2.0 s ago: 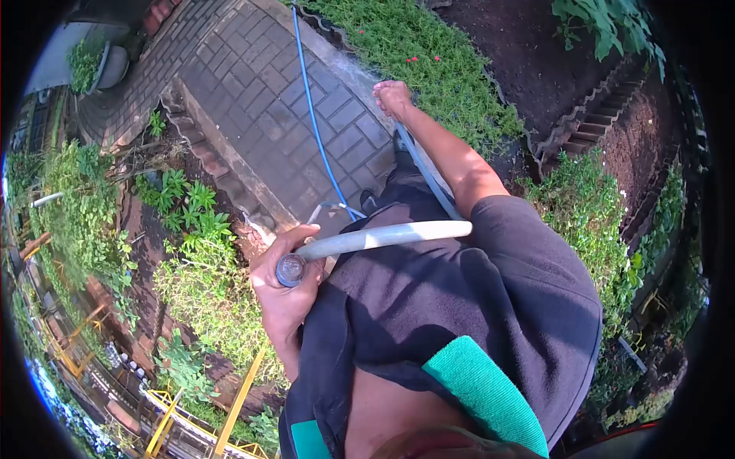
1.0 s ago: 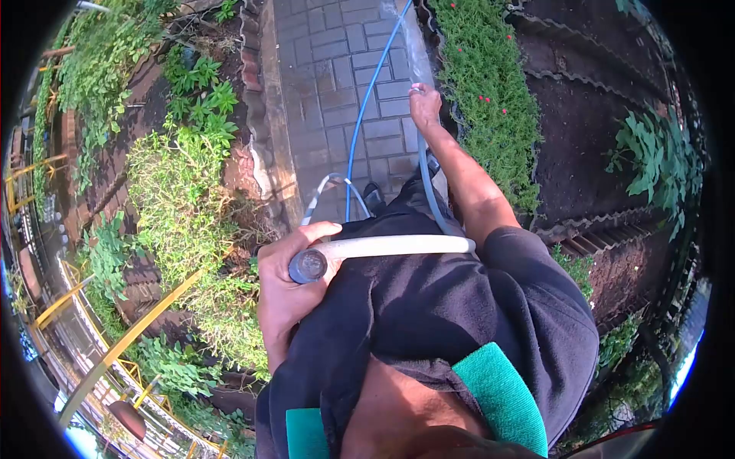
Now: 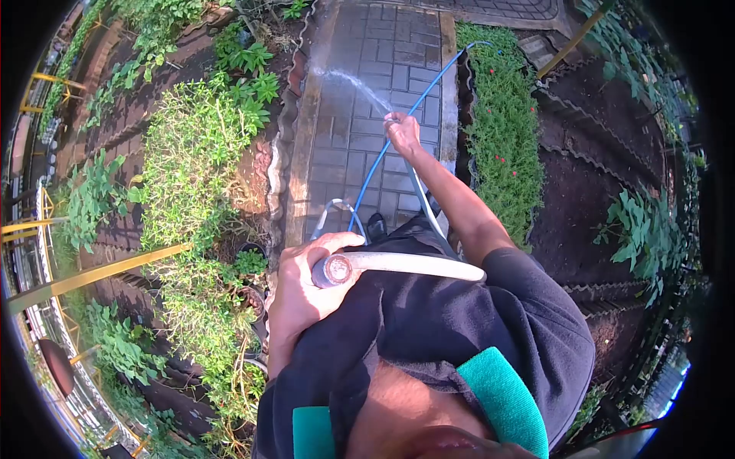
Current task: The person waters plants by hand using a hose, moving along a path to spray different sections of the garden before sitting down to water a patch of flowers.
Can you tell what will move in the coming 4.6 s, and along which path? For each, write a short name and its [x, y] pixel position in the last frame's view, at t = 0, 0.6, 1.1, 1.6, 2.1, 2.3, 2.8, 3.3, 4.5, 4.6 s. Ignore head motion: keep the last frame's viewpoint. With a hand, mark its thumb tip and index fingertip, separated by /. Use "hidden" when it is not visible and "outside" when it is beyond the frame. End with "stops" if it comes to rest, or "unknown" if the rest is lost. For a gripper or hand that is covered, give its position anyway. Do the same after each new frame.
pale grey garden hose: [442, 267] [444, 261] [460, 245] [461, 256] [462, 256] [478, 233] [554, 154] [560, 140] [536, 51] [544, 64]
blue-handled garden tool: [332, 271] [329, 277] [361, 257] [361, 254] [371, 228] [408, 188] [537, 80] [551, 52] outside outside
left hand: [359, 264]/[359, 237] [367, 254]/[365, 226] [388, 241]/[387, 211] [396, 252]/[395, 224] [398, 237]/[405, 208] [431, 203]/[440, 175] [551, 97]/[552, 83] [563, 72]/[566, 65] outside outside
right hand: [387, 124]/[385, 120] [366, 177]/[364, 174] [409, 88]/[409, 84] [461, 92]/[461, 89] [458, 91]/[459, 89] [475, 83]/[476, 81] [512, 38]/[512, 37] [551, 63]/[551, 62] [580, 142]/[583, 142] [596, 161]/[599, 162]

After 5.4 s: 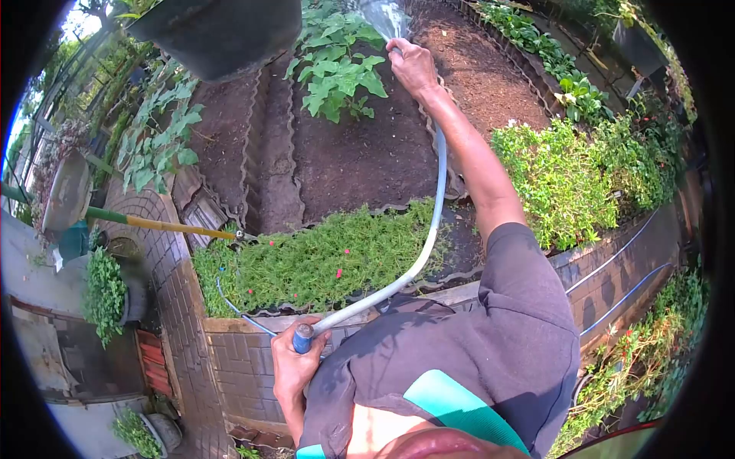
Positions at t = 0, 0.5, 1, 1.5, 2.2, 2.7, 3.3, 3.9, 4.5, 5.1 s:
pale grey garden hose: [408, 277] [417, 269] [425, 275] [399, 282] [399, 296] [398, 306] [344, 336] [273, 347] [320, 306] [345, 304]
blue-handled garden tool: [302, 339] [309, 333] [315, 333] [307, 343] [305, 344] [305, 346] [238, 371] [207, 353] [278, 305] [305, 290]
left hand: [327, 335]/[317, 323] [334, 329]/[327, 317] [339, 329]/[334, 319] [331, 337]/[322, 327] [329, 338]/[320, 328] [328, 341]/[319, 330] [262, 361]/[251, 354] [214, 351]/[211, 345] [282, 305]/[280, 298] [310, 294]/[309, 289]
right hand: [394, 51]/[389, 47] [408, 48]/[399, 46] [397, 56]/[390, 52] [359, 77]/[356, 75] [347, 139]/[348, 136] [352, 174]/[352, 170] [351, 209]/[350, 206] [332, 254]/[332, 247] [333, 236]/[332, 233] [347, 235]/[346, 232]

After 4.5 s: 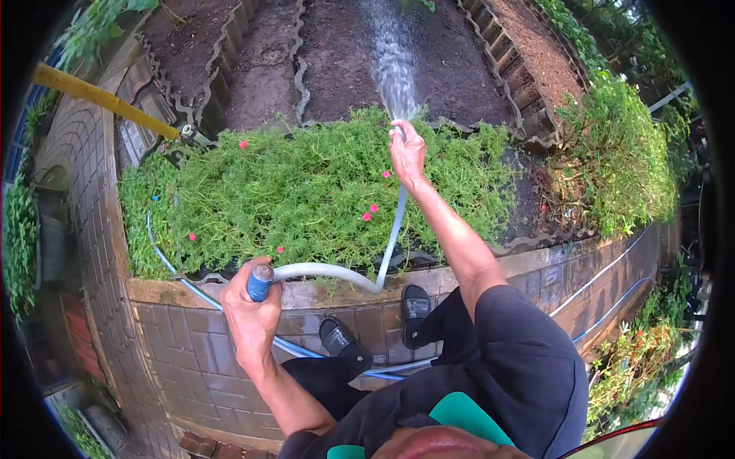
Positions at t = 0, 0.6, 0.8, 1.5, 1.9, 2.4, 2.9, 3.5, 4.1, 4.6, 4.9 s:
pale grey garden hose: [367, 286] [406, 278] [411, 283] [411, 275] [417, 278] [420, 272] [414, 277] [414, 278] [424, 266] stops
blue-handled garden tool: [260, 282] [324, 243] [326, 245] [343, 234] [346, 233] [353, 231] [350, 238] [351, 234] stops
left hand: [272, 284]/[265, 264] [335, 251]/[333, 241] [338, 251]/[335, 245] [352, 240]/[351, 232] [354, 238]/[355, 226] [362, 237]/[361, 227] [359, 244]/[358, 235] [359, 241]/[359, 231] [367, 237]/[366, 227] [365, 240]/[365, 228] [362, 243]/[364, 231]
right hand: [394, 131]/[391, 125] [427, 133]/[423, 127] [412, 153]/[408, 147] [397, 147]/[394, 144] [435, 142]/[431, 139] [467, 145]/[464, 140] [414, 135]/[410, 131] [461, 136]/[458, 136] [480, 135]/[475, 128] [463, 129]/[461, 125] [455, 128]/[452, 123]

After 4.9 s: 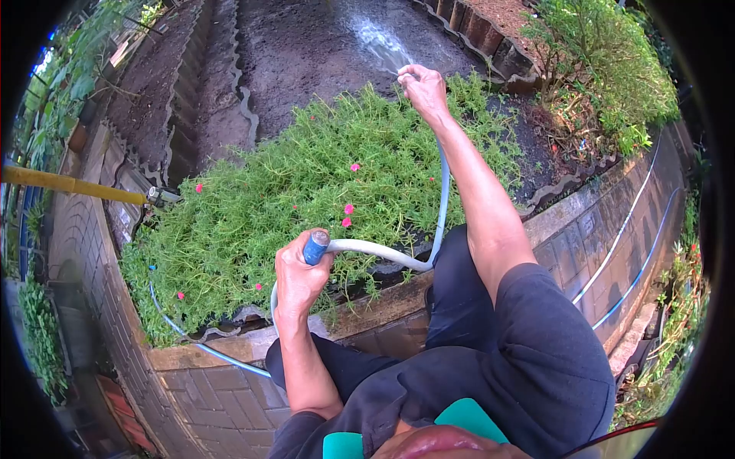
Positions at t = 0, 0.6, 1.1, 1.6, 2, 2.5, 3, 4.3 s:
pale grey garden hose: [417, 265] [418, 269] [420, 264] [431, 256] [438, 255] [439, 250] [451, 240] [458, 246]
blue-handled garden tool: [316, 247] [315, 250] [314, 250] [333, 250] [341, 248] [349, 248] [364, 257] [371, 275]
left hand: [326, 253]/[324, 237] [328, 256]/[324, 238] [329, 255]/[325, 241] [350, 253]/[346, 237] [358, 251]/[356, 235] [366, 252]/[364, 235] [377, 257]/[378, 238] [384, 276]/[387, 254]
right hand: [404, 79]/[399, 77] [401, 87]/[393, 87] [413, 68]/[407, 66] [438, 62]/[429, 62] [443, 61]/[434, 60] [442, 65]/[433, 63] [425, 39]/[415, 37] [426, 47]/[423, 45]

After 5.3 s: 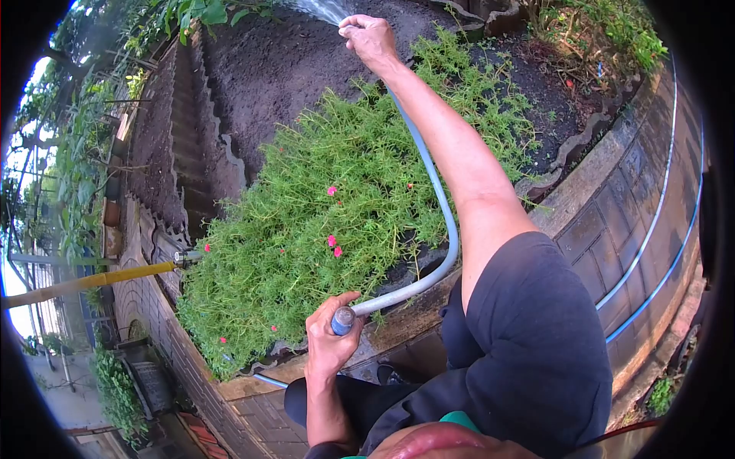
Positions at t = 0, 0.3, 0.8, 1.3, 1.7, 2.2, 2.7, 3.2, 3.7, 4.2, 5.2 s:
pale grey garden hose: [446, 266] [447, 264] [446, 260] [448, 257] [452, 250] [457, 242] [458, 245] [459, 250] [461, 256] stops
blue-handled garden tool: [341, 321] [342, 320] [334, 319] [322, 318] [326, 313] [330, 305] [331, 308] [331, 311] stops
left hand: [361, 318]/[356, 296] [361, 314]/[355, 295] [353, 314]/[349, 294] [346, 312]/[338, 289] [350, 309]/[342, 286] [353, 299]/[349, 279] [358, 301]/[350, 280] [357, 305]/[350, 282] stops
right hand: [344, 30]/[340, 29] [337, 29]/[334, 28] [335, 33]/[332, 34] [340, 32]/[338, 31] [355, 20]/[353, 18] [363, 21]/[359, 18] [362, 17]/[360, 16] [361, 18]/[358, 15] [365, 23]/[363, 21] [368, 34]/[365, 31] [373, 34]/[370, 33]

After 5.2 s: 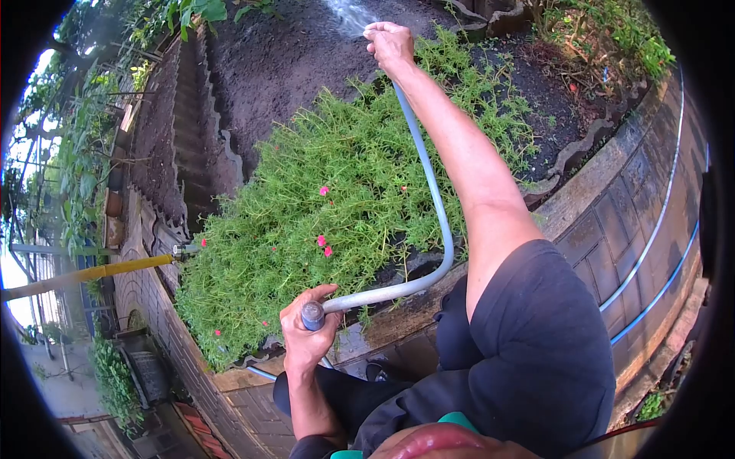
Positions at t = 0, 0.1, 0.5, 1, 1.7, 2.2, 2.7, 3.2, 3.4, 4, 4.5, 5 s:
pale grey garden hose: [444, 267] [445, 266] [443, 269] [445, 271] [379, 305] [300, 305] [278, 299] [283, 308] [276, 310] [259, 298] [256, 303] [233, 284]
blue-handled garden tool: [311, 316] [312, 315] [310, 316] [311, 316] [271, 327] [222, 334] [202, 348] [204, 351] [197, 357] [192, 356] [189, 359] [188, 350]
left hand: [340, 309]/[332, 288] [339, 308]/[332, 288] [337, 309]/[330, 288] [336, 312]/[330, 290] [284, 330]/[275, 318] [227, 338]/[219, 329] [202, 342]/[188, 340] [207, 352]/[196, 346] [199, 356]/[189, 352] [190, 349]/[182, 348] [185, 352]/[180, 350] [184, 348]/[180, 344]
right hand: [367, 34]/[364, 33] [359, 40]/[356, 38] [378, 38]/[374, 36] [412, 50]/[403, 48] [277, 104]/[275, 103] [215, 161]/[215, 157] [198, 166]/[198, 164] [192, 161]/[193, 157] [190, 174]/[191, 169] [183, 160]/[183, 156] [183, 170]/[185, 167] [166, 159]/[168, 154]

